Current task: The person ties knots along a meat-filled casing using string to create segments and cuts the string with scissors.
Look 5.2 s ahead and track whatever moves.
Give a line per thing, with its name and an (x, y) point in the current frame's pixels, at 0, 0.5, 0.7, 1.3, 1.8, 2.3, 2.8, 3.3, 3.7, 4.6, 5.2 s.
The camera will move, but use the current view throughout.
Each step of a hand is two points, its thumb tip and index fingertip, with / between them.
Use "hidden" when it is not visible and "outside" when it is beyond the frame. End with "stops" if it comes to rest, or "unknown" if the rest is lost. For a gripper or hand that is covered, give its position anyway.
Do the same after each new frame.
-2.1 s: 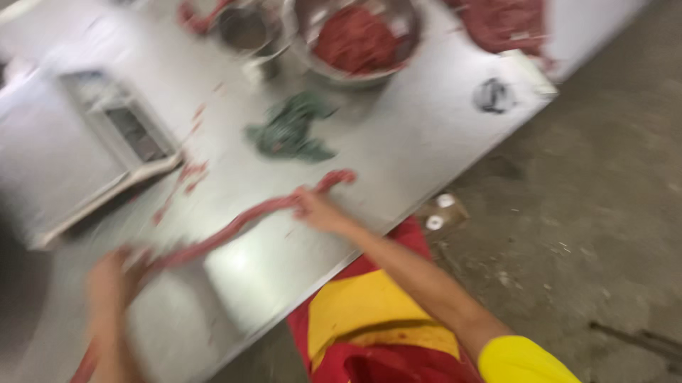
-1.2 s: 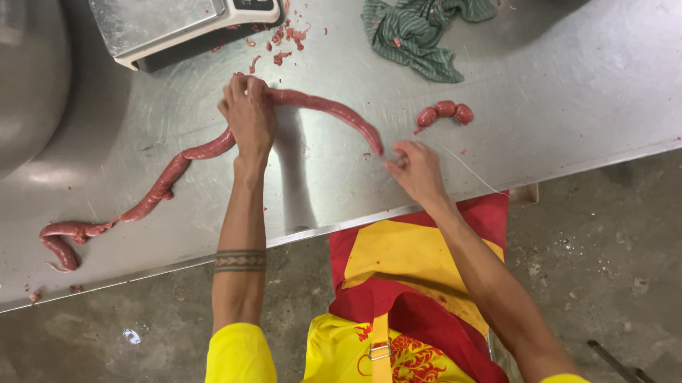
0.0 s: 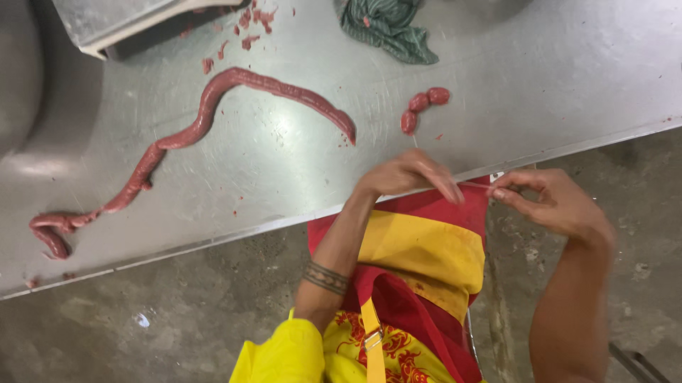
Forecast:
long meat-filled sausage casing: (196, 130) (201, 128) (206, 131) (199, 128) (204, 146) (204, 146) (204, 146) (206, 141) (208, 146) (158, 160) (175, 160)
short three-link sausage piece: (420, 103) (412, 106) (411, 108) (377, 129) (389, 149) (381, 136) (381, 136) (381, 136) (367, 157) (347, 171) (334, 180)
white string: (474, 185) (400, 169) (402, 163) (468, 147) (486, 179) (442, 198) (374, 166) (391, 167) (401, 179) (433, 174) (395, 176)
left hand: (431, 188)/(444, 192) (351, 125)/(337, 134) (342, 140)/(343, 148) (341, 125)/(350, 138) (267, 168)/(270, 170) outside (336, 148)/(325, 134) (360, 127)/(362, 131) (339, 166)/(346, 174) (347, 176)/(355, 167) (320, 168)/(324, 178)
right hand: (499, 197)/(492, 190) (438, 170)/(427, 164) (438, 178)/(434, 152) (581, 169)/(568, 165) (568, 200)/(561, 197) (504, 242)/(495, 229) (397, 171)/(393, 157) (415, 182)/(413, 170) (457, 194)/(449, 188) (348, 167)/(354, 165) (474, 185)/(468, 181)

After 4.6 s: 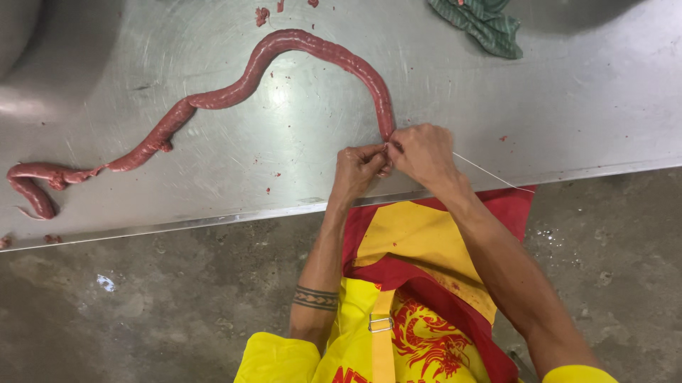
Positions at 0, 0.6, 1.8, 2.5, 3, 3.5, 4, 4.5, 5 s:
long meat-filled sausage casing: (237, 93) (232, 98) (245, 89) (251, 91) (251, 85) (247, 88) (248, 90) (249, 91) (243, 84)
short three-link sausage piece: (403, 150) (387, 157) (390, 159) (388, 165) (382, 168) (382, 168) (382, 168) (382, 142) (371, 141)
white string: (482, 169) (437, 165) (375, 183) (431, 162) (426, 182) (460, 204) (399, 194) (414, 180) (376, 186)
left hand: (383, 156)/(391, 148) (353, 142)/(358, 153) (373, 157)/(361, 142) (354, 159)/(359, 165) (354, 175)/(353, 178) (337, 162)/(326, 145) (356, 155)/(353, 156) (345, 159)/(351, 162) (367, 190)/(379, 187)
right hand: (391, 147)/(397, 145) (513, 187)/(505, 182) (372, 195)/(369, 175) (501, 176)/(491, 176) (478, 189)/(460, 178) (368, 187)/(362, 175) (427, 211)/(422, 212) (477, 203)/(472, 204) (393, 170)/(384, 168)

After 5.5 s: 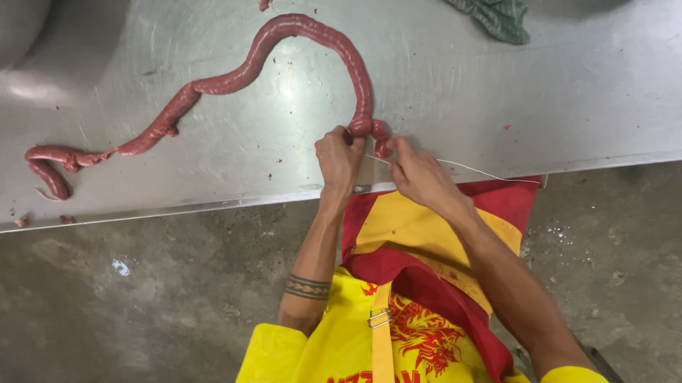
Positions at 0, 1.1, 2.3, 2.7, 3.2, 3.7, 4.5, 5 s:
long meat-filled sausage casing: (243, 77) (244, 83) (311, 102) (276, 173) (331, 195) (277, 164) (311, 194) (264, 154)
short three-link sausage piece: (379, 130) (392, 141) (477, 122) (468, 114) (484, 113) (447, 117) (441, 109) (431, 116)
white string: (458, 165) (478, 165) (660, 190) (554, 164) outside outside outside outside
left hand: (356, 133)/(351, 134) (360, 142)/(356, 153) (306, 112)/(292, 117) (335, 164)/(315, 144) (464, 132)/(467, 120) (438, 99)/(435, 90) (410, 94)/(398, 102) (415, 105)/(402, 107)
right hand: (396, 162)/(395, 140) (497, 206)/(485, 203) (489, 104)/(496, 88) (579, 222)/(570, 214) (454, 159)/(448, 147) (442, 173)/(432, 169) (466, 163)/(456, 161) (504, 183)/(497, 181)

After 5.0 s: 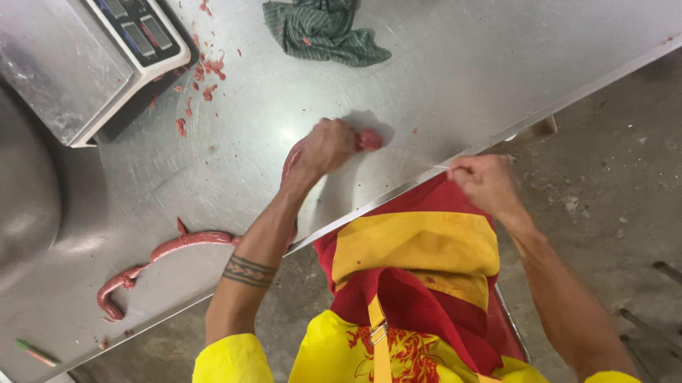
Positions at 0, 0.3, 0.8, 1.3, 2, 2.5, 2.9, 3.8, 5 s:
long meat-filled sausage casing: (234, 240) (243, 249) (259, 226) (227, 195) (300, 217) (304, 219) (304, 219) (277, 239) (282, 231)
short three-link sausage piece: (369, 139) (372, 129) (381, 125) (437, 92) (438, 47) (431, 51) (430, 70) stops
white string: (421, 163) (415, 175) (473, 226) (473, 226) (473, 226) (473, 226) (457, 86) (480, 127) (478, 118)
green striped cloth: (322, 32) (322, 32) (322, 32) (322, 32) (322, 32) (332, 8) (229, 52) stops
left hand: (352, 136)/(343, 142) (336, 142)/(338, 140) (255, 240)/(254, 245) (212, 212)/(207, 234) (346, 165)/(340, 148) (340, 63)/(340, 21) (319, 72)/(314, 28) (390, 101)/(387, 64) (378, 116)/(364, 76)
right hand: (460, 171)/(455, 171) (467, 196)/(456, 194) (373, 142)/(390, 113) (438, 107)/(434, 95) (328, 140)/(318, 111) (450, 78)/(453, 50) (489, 133)/(497, 130) (509, 93)/(535, 76) (532, 83)/(564, 62)

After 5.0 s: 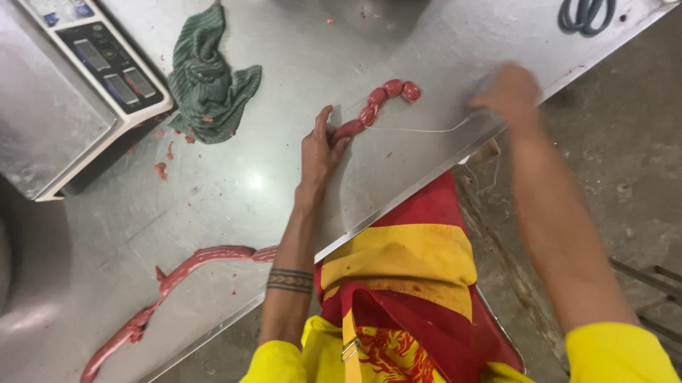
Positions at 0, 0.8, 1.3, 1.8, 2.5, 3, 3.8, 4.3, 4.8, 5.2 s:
long meat-filled sausage casing: (264, 254) (259, 258) (266, 255) (273, 249) (271, 257) (274, 247) (279, 261) (268, 257) (273, 261) (269, 257)
white string: (432, 130) (466, 206) (461, 124) (397, 196) (387, 202) (379, 207) (417, 153) (445, 228) (407, 150) (489, 215)
left hand: (348, 140)/(332, 105) (353, 148)/(370, 130) (345, 147)/(338, 113) (340, 142)/(330, 130) (344, 181)/(344, 153) (336, 164)/(325, 157) (344, 189)/(339, 186) (338, 176)/(335, 175) (336, 197)/(337, 190) (330, 187)/(329, 184)
right hand: (476, 105)/(499, 87) (581, 296)/(564, 277) (568, 104)/(578, 85) (458, 249)/(451, 221) (612, 129)/(630, 102) (447, 273)/(433, 248) (450, 108)/(460, 90) (586, 301)/(575, 289) (430, 105)/(434, 94) (528, 276)/(518, 250)

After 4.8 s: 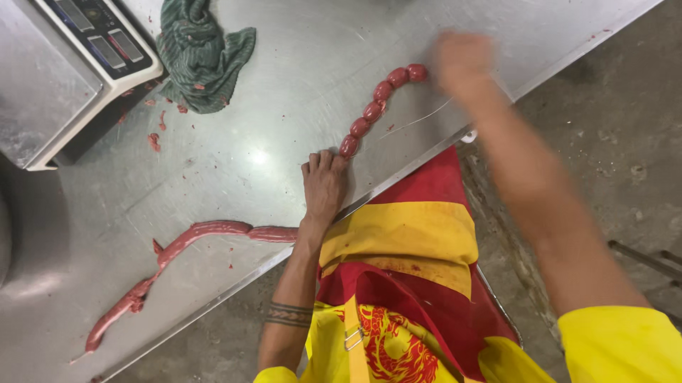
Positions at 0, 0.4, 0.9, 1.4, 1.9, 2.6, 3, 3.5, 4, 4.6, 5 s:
long meat-filled sausage casing: (274, 234) (270, 229) (279, 223) (264, 223) (283, 221) (278, 229) (278, 231) (223, 225) (277, 196) (265, 244) (248, 249)
short three-link sausage piece: (399, 78) (399, 78) (399, 78) (399, 78) (399, 78) (399, 78) (399, 78) (413, 47) (422, 31) stops
white string: (416, 120) (499, 191) (400, 134) (492, 260) (424, 118) (478, 200) (452, 183) (398, 149) (398, 149) (390, 130) (511, 164)
left hand: (339, 170)/(341, 162) (333, 159)/(333, 156) (340, 143)/(322, 122) (349, 132)/(345, 115) (344, 135)/(346, 133) (361, 132)/(351, 122) (286, 248)/(274, 216) (217, 247)/(208, 244) (286, 215)/(264, 207) (310, 195)/(289, 175) (337, 101)/(350, 87)
right hand: (443, 72)/(448, 60) (535, 255)/(526, 229) (407, 100)/(407, 94) (595, 301)/(580, 280) (459, 77)/(472, 46) (592, 266)/(593, 253) unknown

